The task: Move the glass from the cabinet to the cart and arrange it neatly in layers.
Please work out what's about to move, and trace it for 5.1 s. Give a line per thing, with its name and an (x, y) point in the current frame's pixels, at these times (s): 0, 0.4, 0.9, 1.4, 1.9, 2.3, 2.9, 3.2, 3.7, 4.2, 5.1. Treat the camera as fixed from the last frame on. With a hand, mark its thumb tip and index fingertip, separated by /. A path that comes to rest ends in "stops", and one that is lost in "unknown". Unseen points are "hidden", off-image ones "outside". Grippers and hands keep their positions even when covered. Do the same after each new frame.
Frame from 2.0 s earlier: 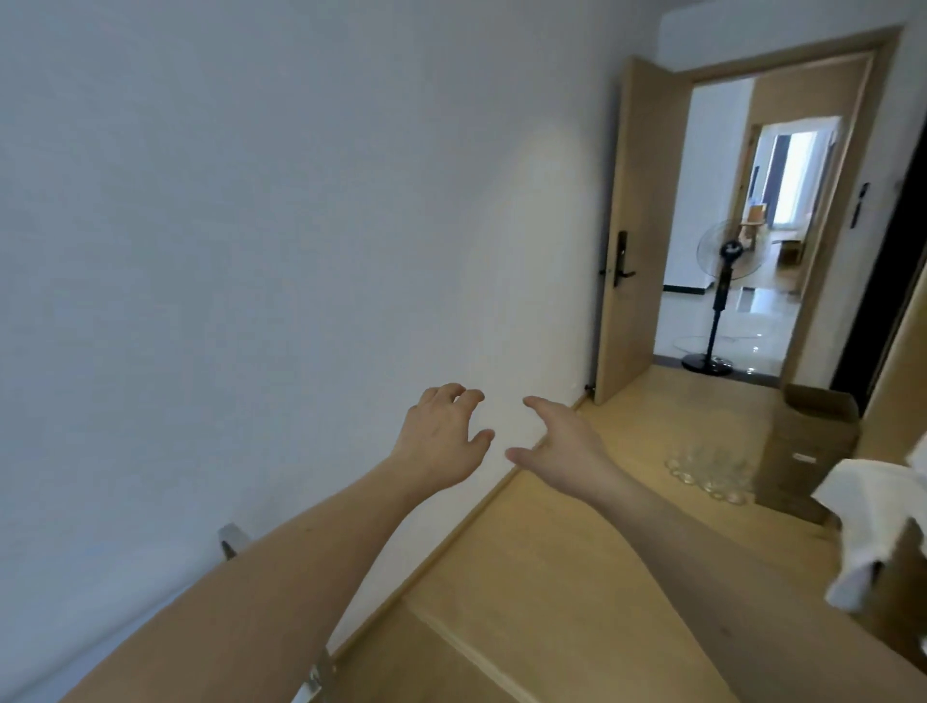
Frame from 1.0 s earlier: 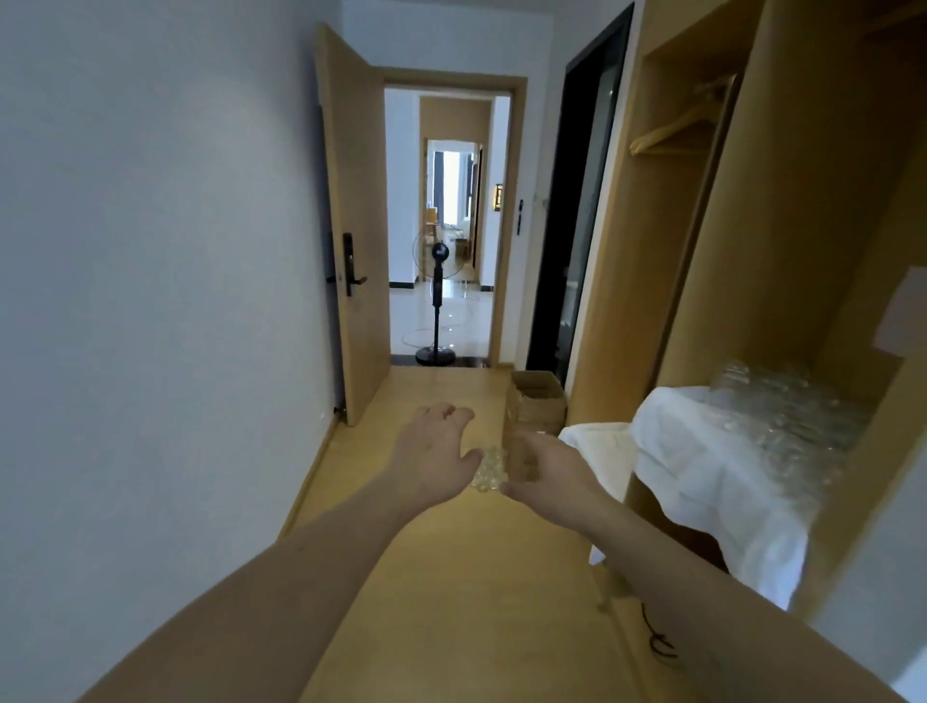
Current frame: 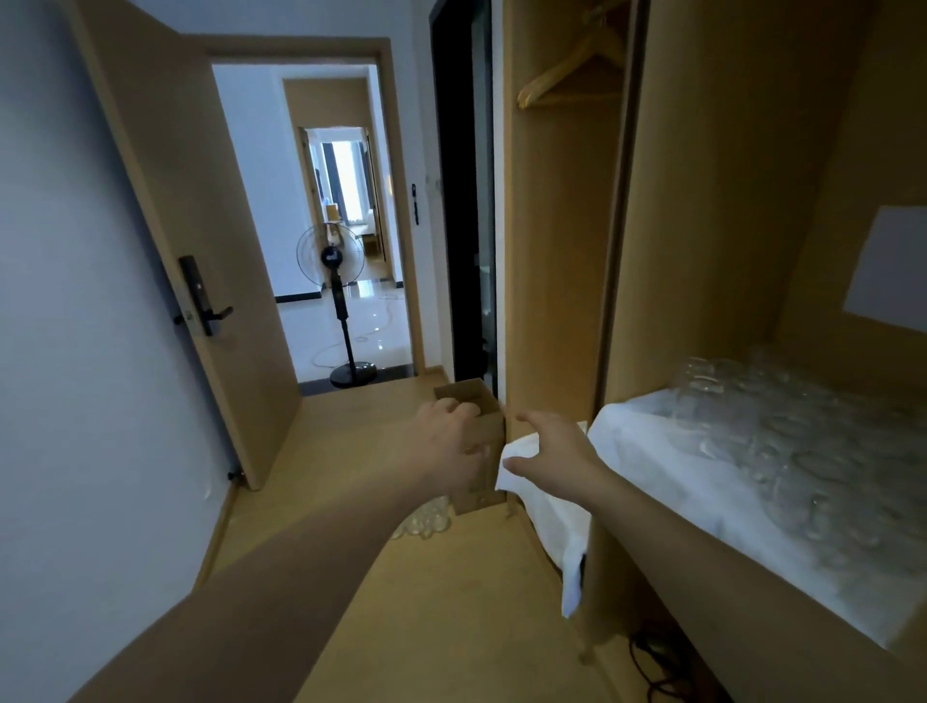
clear glass mug with handle: hidden hidden hidden hidden (899, 403) (899, 403) (899, 403) (899, 407) (898, 412) (882, 354) (826, 260)
left hand: (485, 439)/(477, 407) (523, 389)/(520, 364) (576, 371)/(582, 354) (676, 360)/(694, 343) (771, 348)/(776, 337) (819, 346)/(833, 336) (877, 361)/(893, 350) (910, 383)/(916, 379) (911, 422)/(917, 414) (908, 349)/(908, 337) (809, 242)/(836, 261)
right hand: (498, 456)/(510, 412) (532, 413)/(551, 379) (586, 403)/(619, 380) (688, 388)/(725, 368) (783, 378)/(806, 371) (837, 384)/(872, 373) (913, 385)/outside (925, 391)/outside (926, 411)/outside outside (869, 297)/outside

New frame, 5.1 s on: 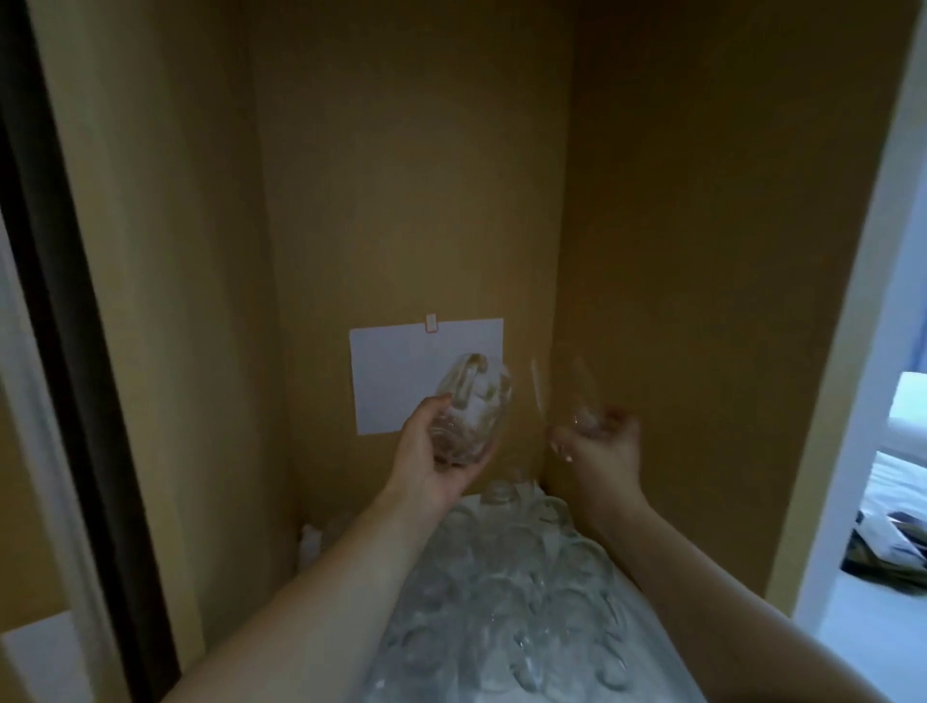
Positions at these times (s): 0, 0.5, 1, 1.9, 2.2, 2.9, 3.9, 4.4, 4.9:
clear glass mug with handle: (471, 409) (589, 434) outside outside outside outside hidden hidden hidden
clear glass tumbler: (568, 396) (709, 429) outside hidden hidden hidden hidden hidden hidden
left hand: (462, 396)/(460, 405) (584, 428)/(586, 433) outside unknown
right hand: (549, 436)/(599, 408) (675, 481)/(761, 436) outside unknown

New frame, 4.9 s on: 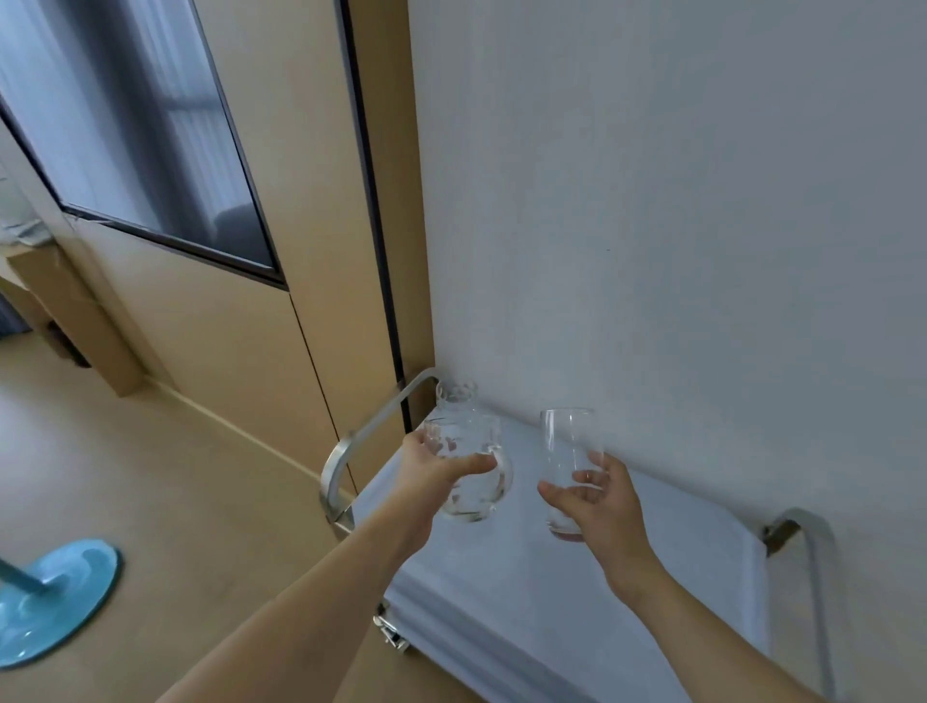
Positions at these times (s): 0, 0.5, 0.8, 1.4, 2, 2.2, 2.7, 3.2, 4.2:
clear glass mug with handle: (466, 465) (491, 463) (518, 459) (519, 435) (506, 423) stops
clear glass tumbler: (571, 473) (571, 424) (581, 409) (580, 400) (531, 384) (514, 384) (486, 413) (481, 493) (392, 651)
left hand: (495, 456)/(445, 431) (519, 453)/(479, 417) (532, 469)/(511, 412) (521, 445)/(522, 396) (510, 428)/(500, 383) (504, 433)/(500, 383) (472, 424)/(470, 388) (463, 496)/(462, 449) (363, 659)/(375, 601)
right hand: (539, 487)/(581, 451) (541, 448)/(577, 427) (553, 443)/(588, 425) (556, 438)/(590, 428) (515, 427)/(554, 416) (502, 425)/(543, 419) (484, 451)/(527, 442) (472, 517)/(523, 503) (382, 676)/(440, 652)

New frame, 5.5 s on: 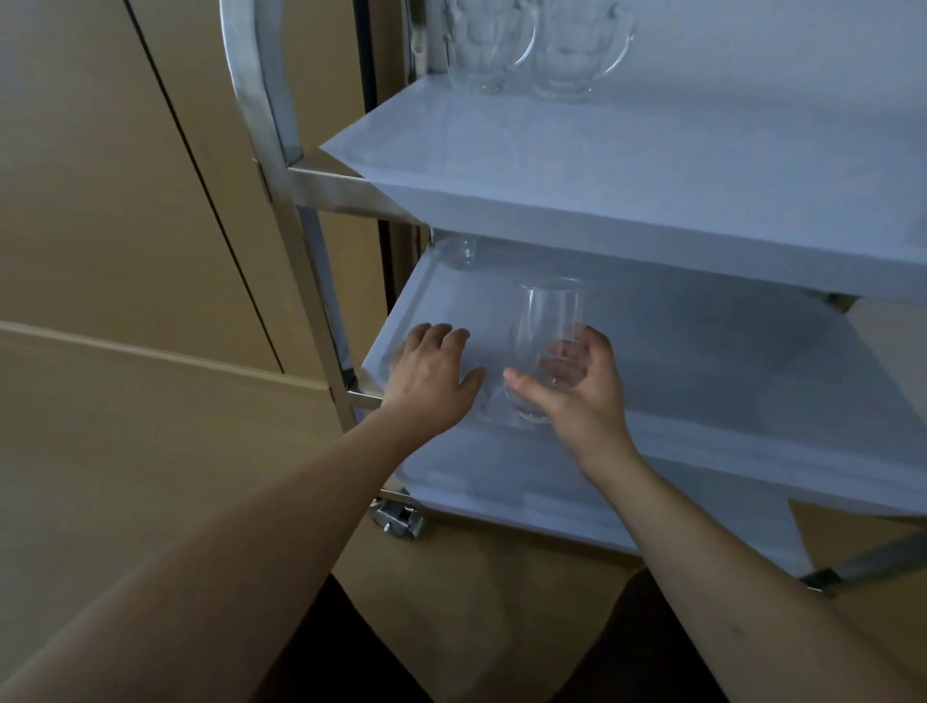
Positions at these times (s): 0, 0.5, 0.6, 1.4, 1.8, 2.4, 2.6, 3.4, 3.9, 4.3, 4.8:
clear glass tumbler: (546, 349) (525, 307) (520, 295) (502, 224) (499, 222) (488, 243) (488, 243) hidden hidden hidden hidden
left hand: (479, 366)/(459, 330) (467, 327)/(451, 313) (465, 331)/(450, 324) (461, 328)/(448, 330) (460, 327)/(448, 330) (460, 328)/(446, 327) (460, 331)/(445, 328) (489, 399)/(470, 373) outside unknown
right hand: (506, 372)/(560, 329) (493, 341)/(540, 291) (490, 331)/(534, 282) (477, 249)/(518, 218) (474, 252)/(524, 221) (491, 315)/(530, 274) (495, 353)/(529, 307) (555, 413)/(583, 379) outside unknown

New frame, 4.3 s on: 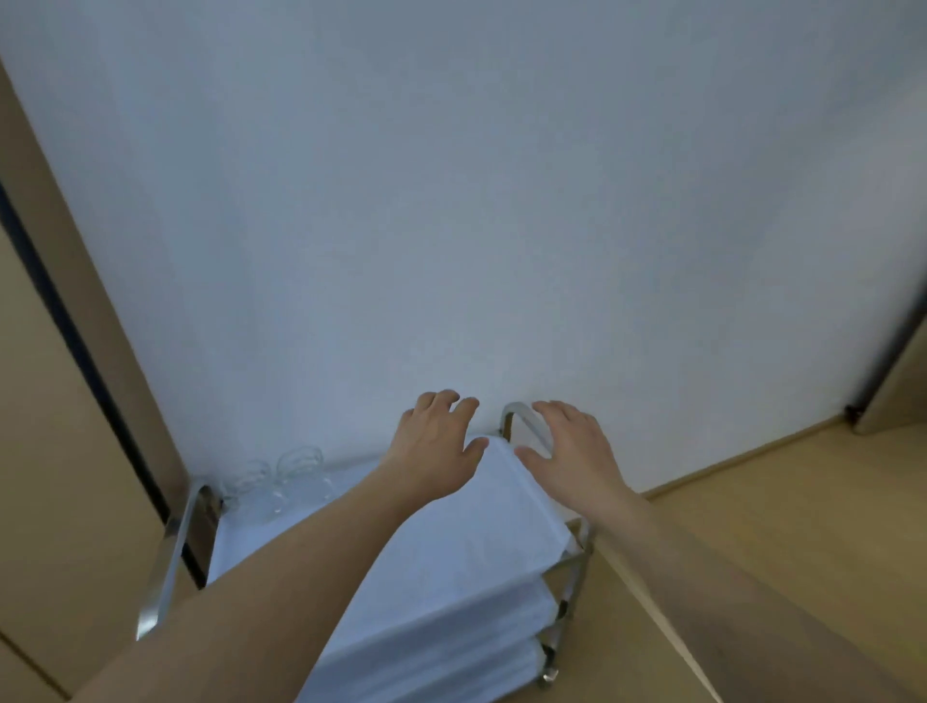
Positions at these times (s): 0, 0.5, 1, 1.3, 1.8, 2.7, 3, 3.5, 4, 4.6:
left hand: (482, 434)/(471, 397) (789, 378)/(779, 336) outside outside outside outside outside outside outside outside
right hand: (519, 444)/(535, 407) (816, 399)/(839, 360) outside outside outside outside outside outside outside unknown

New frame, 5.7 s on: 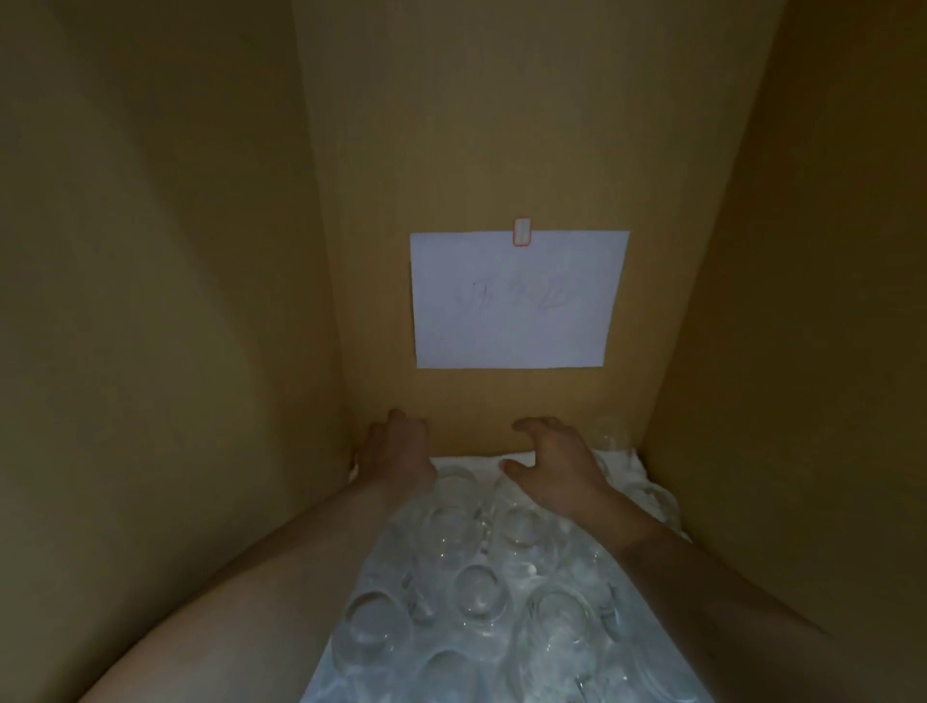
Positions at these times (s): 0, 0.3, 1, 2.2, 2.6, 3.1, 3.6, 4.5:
clear glass tumbler: (407, 458) (452, 411) (512, 414) (515, 347) (543, 350) (695, 462) outside hidden
clear glass tumbler: (611, 441) (614, 439) (619, 435) (667, 317) (697, 357) outside outside hidden
left hand: (415, 464)/(421, 442) (464, 416)/(478, 375) (534, 438)/(534, 392) (530, 321)/(461, 326) (546, 335)/(527, 354) (709, 427)/(661, 422) outside unknown
right hand: (498, 458)/(514, 419) (535, 441)/(552, 405) (586, 431)/(601, 411) (629, 346)/(692, 305) (732, 342)/(699, 344) outside unknown

